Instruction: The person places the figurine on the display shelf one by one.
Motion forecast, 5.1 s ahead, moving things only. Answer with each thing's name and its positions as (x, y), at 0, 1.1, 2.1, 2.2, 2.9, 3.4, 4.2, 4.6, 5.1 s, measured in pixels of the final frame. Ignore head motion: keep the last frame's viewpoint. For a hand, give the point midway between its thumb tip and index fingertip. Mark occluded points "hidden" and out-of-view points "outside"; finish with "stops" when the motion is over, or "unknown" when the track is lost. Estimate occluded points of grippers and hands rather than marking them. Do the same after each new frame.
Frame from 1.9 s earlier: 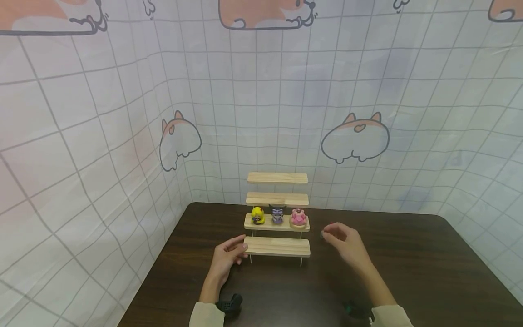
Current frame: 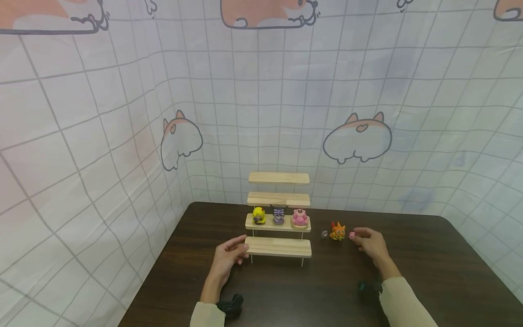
tiny pink figurine: (352, 235) (354, 235) (357, 239) (357, 239) (356, 227) (340, 220) (311, 223) (297, 230) (281, 239)
right hand: (348, 231) (349, 230) (352, 234) (352, 234) (350, 223) (335, 216) (307, 221) (293, 228) (279, 236)

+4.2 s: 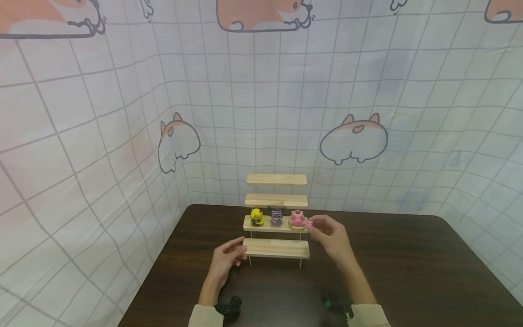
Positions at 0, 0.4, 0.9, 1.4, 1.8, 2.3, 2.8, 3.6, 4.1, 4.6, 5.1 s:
tiny pink figurine: (309, 223) (294, 230) (279, 240) (268, 246) (262, 244) (258, 241) (256, 241) stops
right hand: (305, 222) (291, 229) (277, 238) (265, 243) (260, 241) (256, 237) (254, 239) (253, 240) (254, 240) (261, 241) (271, 243)

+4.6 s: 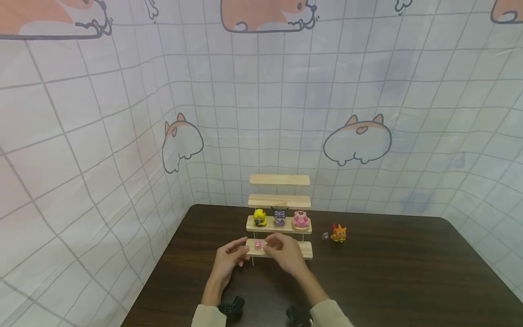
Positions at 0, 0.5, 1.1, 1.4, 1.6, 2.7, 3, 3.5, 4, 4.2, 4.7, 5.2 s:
right hand: (264, 241) (274, 244) (290, 247) (301, 246) (313, 237) (339, 228) (338, 229) (335, 231) (336, 230) (336, 228) (337, 226) (337, 223)

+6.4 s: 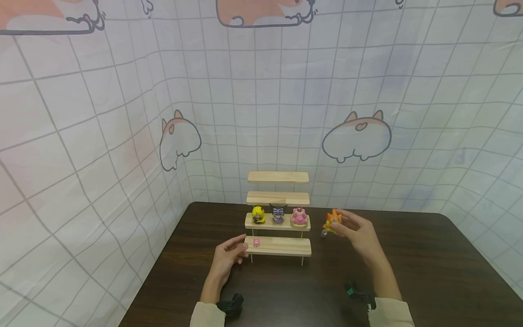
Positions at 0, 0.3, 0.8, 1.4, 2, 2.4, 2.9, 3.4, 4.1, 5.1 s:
orange spiky figurine: (333, 221) (326, 220) (312, 223) (289, 234) (280, 241) stops
right hand: (329, 215) (323, 214) (310, 218) (287, 229) (277, 236) (276, 237) (276, 235) (276, 234) (277, 234) (308, 227)

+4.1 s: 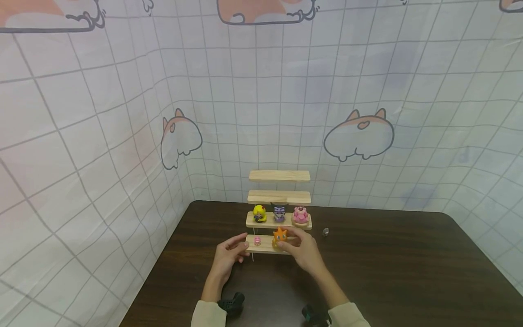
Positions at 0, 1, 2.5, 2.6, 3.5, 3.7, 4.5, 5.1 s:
right hand: (278, 233) (309, 226) (328, 229) (328, 229) (324, 228) stops

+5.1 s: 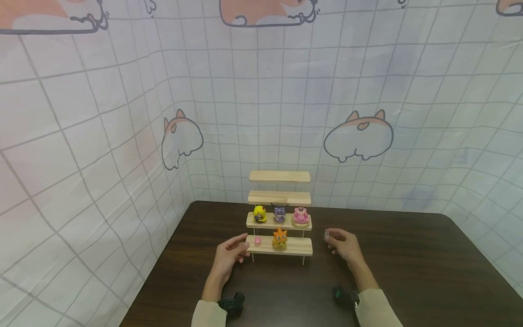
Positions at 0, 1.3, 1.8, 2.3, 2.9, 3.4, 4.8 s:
tiny gray figurine: (327, 235) (328, 240) (326, 237) (324, 234) (316, 231) (309, 234) (303, 240)
right hand: (322, 231) (323, 237) (322, 234) (319, 231) (312, 230) (305, 232) (298, 238)

